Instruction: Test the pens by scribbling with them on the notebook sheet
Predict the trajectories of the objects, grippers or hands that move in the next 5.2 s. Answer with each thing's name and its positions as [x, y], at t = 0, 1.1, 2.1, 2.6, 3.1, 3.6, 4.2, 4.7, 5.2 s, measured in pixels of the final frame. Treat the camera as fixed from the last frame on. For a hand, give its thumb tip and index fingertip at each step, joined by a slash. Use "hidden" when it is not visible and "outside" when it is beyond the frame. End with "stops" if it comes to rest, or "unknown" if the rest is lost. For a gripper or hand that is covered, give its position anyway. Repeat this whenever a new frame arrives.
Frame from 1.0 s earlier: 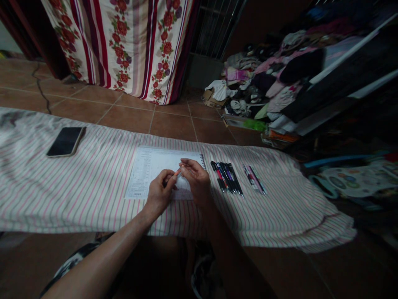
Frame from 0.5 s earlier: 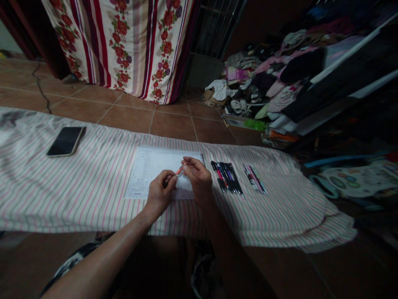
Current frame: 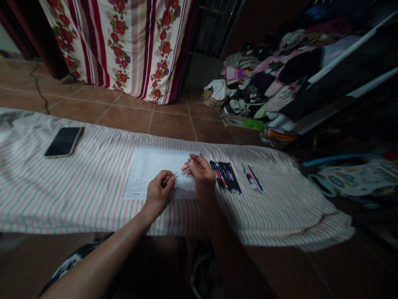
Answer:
orange and clear pen piece: [188, 164] [182, 169] [181, 175] hidden hidden hidden hidden hidden hidden
left hand: [175, 177]/[175, 180] [175, 175]/[175, 172] [173, 174]/[170, 165] [173, 175]/[172, 168] [171, 174]/[172, 167] [172, 174]/[171, 167] [172, 174]/[171, 167] [173, 174]/[168, 168] [174, 175]/[170, 173]
right hand: [190, 161]/[191, 156] [180, 170]/[176, 165] [179, 173]/[170, 166] [177, 173]/[170, 169] [178, 173]/[171, 168] [178, 173]/[171, 167] [177, 172]/[171, 166] [176, 172]/[169, 168] [175, 174]/[170, 174]

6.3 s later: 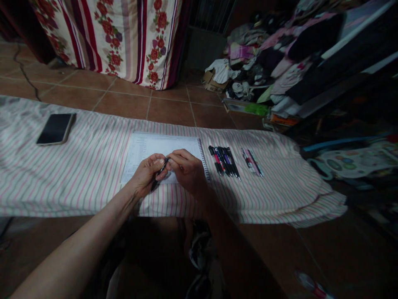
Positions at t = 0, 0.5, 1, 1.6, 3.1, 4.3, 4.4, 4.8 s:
left hand: [169, 160]/[166, 162] [168, 160]/[165, 158] [168, 159]/[167, 158] [167, 156]/[166, 163] [162, 162]/[158, 165] [161, 162]/[160, 164] [162, 161]/[161, 165] [166, 165]/[166, 170]
right hand: [174, 160]/[166, 162] [172, 160]/[165, 159] [173, 159]/[165, 155] [171, 160]/[164, 155] [168, 162]/[160, 161] [165, 163]/[158, 161] [165, 162]/[159, 160] [168, 161]/[166, 163]

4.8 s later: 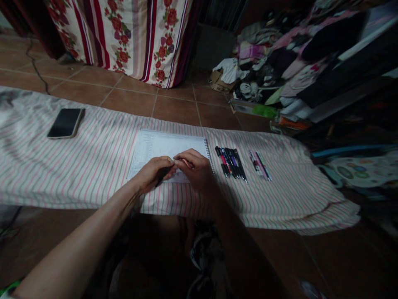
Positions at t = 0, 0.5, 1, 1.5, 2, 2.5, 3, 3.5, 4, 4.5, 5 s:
black pen: [164, 173] [164, 173] [156, 165] [161, 166] [169, 170] [170, 170] [167, 170] [170, 167] [173, 165] [169, 162] [167, 159]
left hand: [174, 164]/[174, 169] [177, 168]/[181, 168] [166, 157]/[173, 156] [170, 161]/[174, 160] [176, 172]/[177, 173] [175, 174]/[175, 172] [174, 174]/[176, 171] [175, 170]/[174, 164] [177, 169]/[176, 157] [173, 157]/[176, 162] [169, 156]/[173, 159]
right hand: [176, 160]/[174, 162] [181, 156]/[177, 151] [182, 160]/[178, 154] [184, 157]/[180, 149] [182, 166]/[176, 165] [180, 167]/[178, 167] [180, 166]/[181, 175] [183, 160]/[183, 164] [186, 163]/[182, 161] [184, 160]/[182, 159] [185, 160]/[185, 159]

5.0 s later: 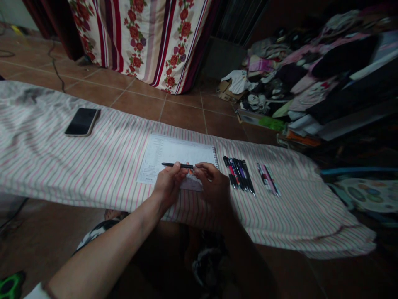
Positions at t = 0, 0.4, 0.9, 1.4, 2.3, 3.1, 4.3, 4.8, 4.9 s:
left hand: [180, 163]/[185, 166] [185, 162]/[187, 169] [183, 163]/[184, 172] [180, 161]/[181, 170] [182, 162]/[182, 171] [178, 160]/[175, 169] [182, 164]/[182, 173] [180, 163]/[179, 170] [180, 163]/[179, 170]
right hand: [196, 168]/[196, 167] [198, 169]/[196, 171] [194, 167]/[197, 172] [193, 169]/[192, 169] [190, 168]/[191, 181] [190, 167]/[188, 169] [190, 177]/[190, 174] [188, 174]/[187, 172] [188, 174]/[186, 173]

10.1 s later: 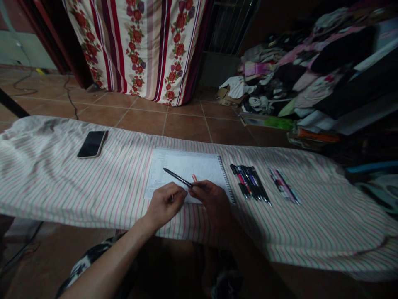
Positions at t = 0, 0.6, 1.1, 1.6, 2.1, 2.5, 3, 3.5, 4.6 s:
black pen: [179, 179] [188, 188] [178, 193] [181, 194] [184, 195] [172, 188] [161, 182] [162, 184] [187, 186]
left hand: [186, 193]/[186, 200] [183, 192]/[190, 184] [183, 200]/[191, 197] [187, 201]/[193, 197] [184, 196]/[190, 192] [177, 180]/[174, 174] [162, 169]/[159, 165] [166, 170]/[161, 167] [195, 185]/[192, 182]
right hand: [192, 188]/[193, 186] [189, 191]/[190, 189] [190, 197]/[195, 192] [193, 197]/[196, 193] [190, 191]/[193, 192] [203, 173]/[204, 177] [194, 182]/[196, 180] [197, 177]/[197, 176] [202, 174]/[199, 171]

